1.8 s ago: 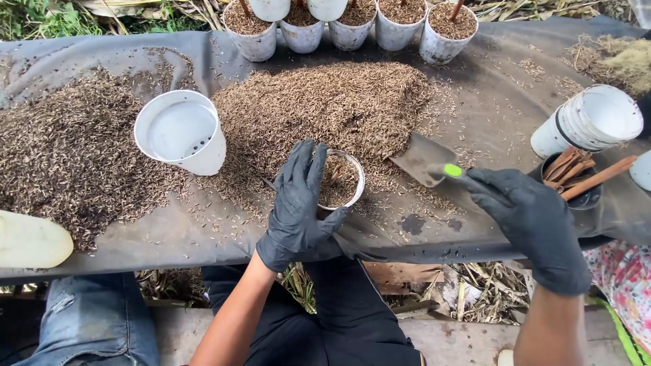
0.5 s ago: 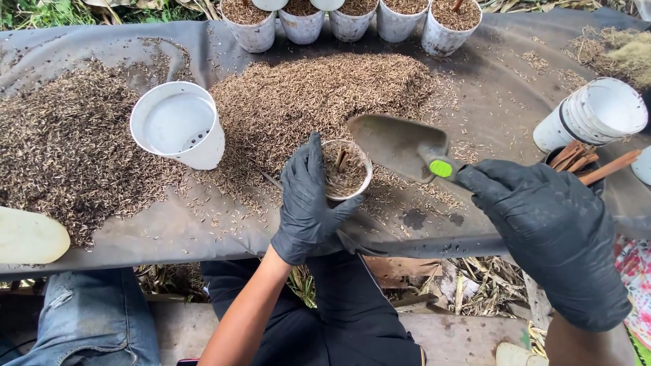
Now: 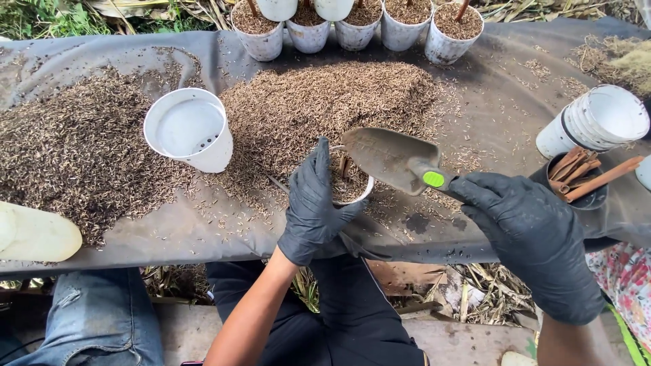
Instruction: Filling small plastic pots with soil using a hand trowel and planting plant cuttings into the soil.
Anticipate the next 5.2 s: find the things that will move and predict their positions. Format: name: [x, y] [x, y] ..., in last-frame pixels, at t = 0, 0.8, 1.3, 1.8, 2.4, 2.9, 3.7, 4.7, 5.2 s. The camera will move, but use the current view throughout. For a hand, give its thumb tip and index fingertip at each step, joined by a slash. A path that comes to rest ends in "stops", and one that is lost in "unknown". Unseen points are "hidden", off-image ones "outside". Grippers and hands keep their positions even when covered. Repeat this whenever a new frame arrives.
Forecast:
metal hand trowel with grey and green handle: [423, 173] [427, 181] [449, 178] [423, 181] [459, 169] [452, 171] [434, 183] [464, 159] [458, 160]
left hand: [368, 202]/[321, 143] [363, 201]/[327, 143] [365, 193]/[313, 143] [363, 198]/[323, 145] [367, 207]/[335, 145] [374, 201]/[335, 146] [375, 194]/[330, 142] [366, 185]/[328, 134] [368, 195]/[348, 142]
right hand: [467, 202]/[452, 181] [455, 216]/[449, 188] [486, 214]/[483, 186] [467, 208]/[453, 187] [481, 203]/[479, 185] [483, 205]/[486, 180] [478, 215]/[462, 191] [503, 205]/[506, 171] [477, 196]/[482, 174]

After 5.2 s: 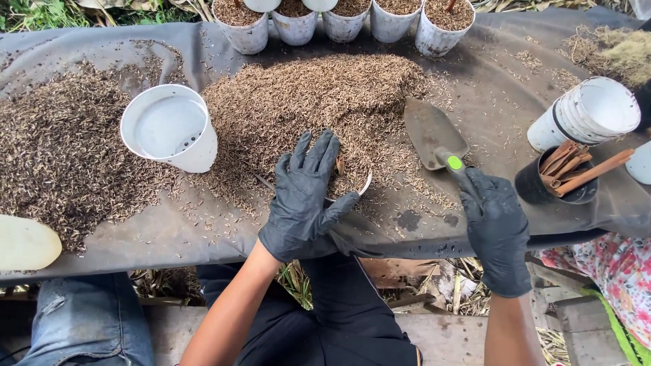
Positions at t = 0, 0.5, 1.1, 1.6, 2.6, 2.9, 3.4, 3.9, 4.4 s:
left hand: [357, 194]/[335, 139] [351, 203]/[330, 143] [358, 204]/[330, 137] [354, 204]/[345, 141] [349, 206]/[333, 145] [345, 208]/[330, 154] [341, 224]/[334, 170] [334, 217]/[331, 167] [335, 213]/[337, 163]
right hand: [468, 192]/[473, 169] [455, 186]/[467, 166] [347, 192]/[350, 132] [344, 213]/[348, 154] [339, 211]/[341, 146] [342, 218]/[340, 156] [346, 222]/[351, 169] [340, 214]/[339, 188] [341, 212]/[342, 179]

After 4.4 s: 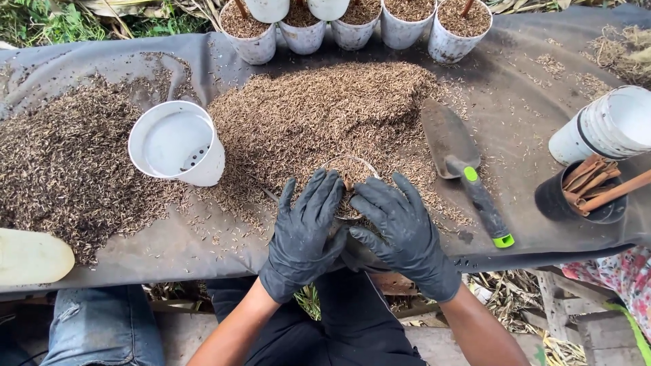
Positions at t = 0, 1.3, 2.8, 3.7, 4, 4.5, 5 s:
left hand: [343, 230]/[344, 181] [354, 224]/[341, 172] [342, 226]/[340, 182] [354, 226]/[343, 162] [354, 224]/[344, 162] [357, 224]/[351, 160] [349, 227]/[341, 163]
right hand: [348, 232]/[349, 198] [348, 218]/[345, 175] [350, 227]/[357, 175] [345, 221]/[344, 164] [344, 223]/[343, 173] [354, 232]/[352, 174] [360, 236]/[364, 180]

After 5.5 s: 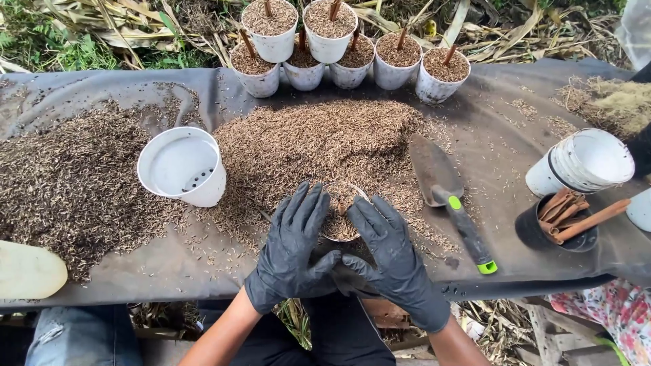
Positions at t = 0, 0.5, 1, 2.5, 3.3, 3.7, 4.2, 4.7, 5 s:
left hand: [339, 252]/[327, 195] [336, 263]/[324, 218] [333, 262]/[331, 225] [340, 246]/[336, 195] [332, 251]/[342, 215] [336, 248]/[336, 202] [333, 249]/[330, 189] [329, 251]/[338, 193] [326, 250]/[340, 188]
right hand: [344, 258]/[350, 209] [346, 264]/[351, 227] [343, 256]/[344, 230] [345, 239]/[349, 200] [340, 255]/[343, 217] [344, 251]/[353, 208] [337, 253]/[343, 198] [341, 248]/[358, 194] [342, 253]/[362, 192]

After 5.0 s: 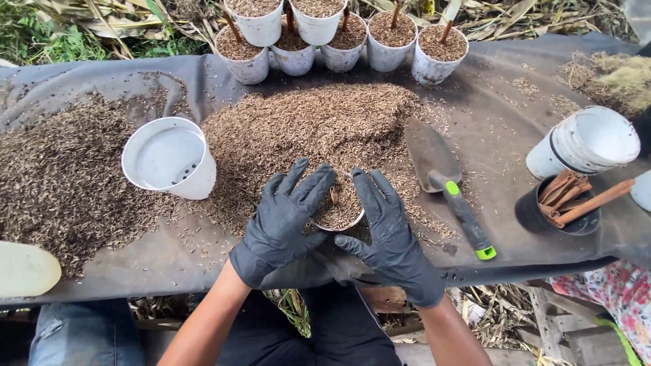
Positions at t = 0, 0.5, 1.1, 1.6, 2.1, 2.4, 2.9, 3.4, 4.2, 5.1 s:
left hand: [321, 238]/[333, 175] [326, 240]/[334, 180] [329, 229]/[332, 210] [328, 230]/[323, 200] [333, 228]/[319, 188] [347, 227]/[319, 182] [346, 232]/[325, 171] [364, 236]/[337, 169] [376, 228]/[329, 159] [345, 226]/[349, 177]
right hand: [336, 241]/[355, 179] [329, 248]/[348, 183] [337, 248]/[342, 215] [336, 239]/[345, 205] [380, 189]/[376, 157] [360, 187]/[346, 161] [365, 185]/[359, 165] [354, 185]/[346, 166] [368, 195]/[353, 179] [355, 235]/[353, 181]

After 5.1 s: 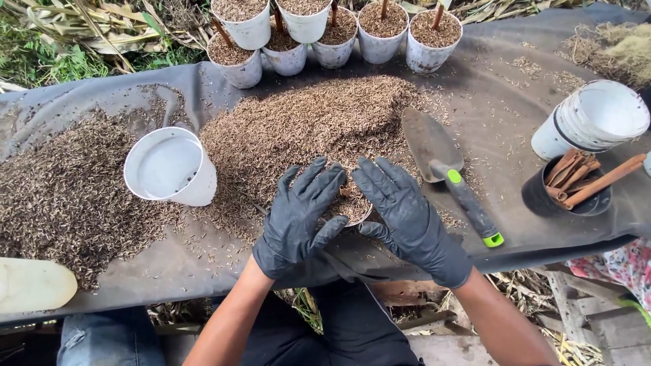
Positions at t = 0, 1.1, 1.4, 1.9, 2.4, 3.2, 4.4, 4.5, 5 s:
left hand: [346, 222]/[346, 172] [345, 216]/[338, 168] [343, 216]/[334, 168] [348, 223]/[342, 164] [348, 228]/[344, 172] [339, 229]/[337, 181] [355, 227]/[350, 166] stops
right hand: [357, 229]/[352, 176] [354, 230]/[356, 180] [355, 217]/[358, 172] [350, 228]/[356, 162] [351, 240]/[351, 181] [355, 234]/[363, 178] [355, 245]/[357, 193] [356, 246]/[357, 192] [353, 236]/[358, 180]

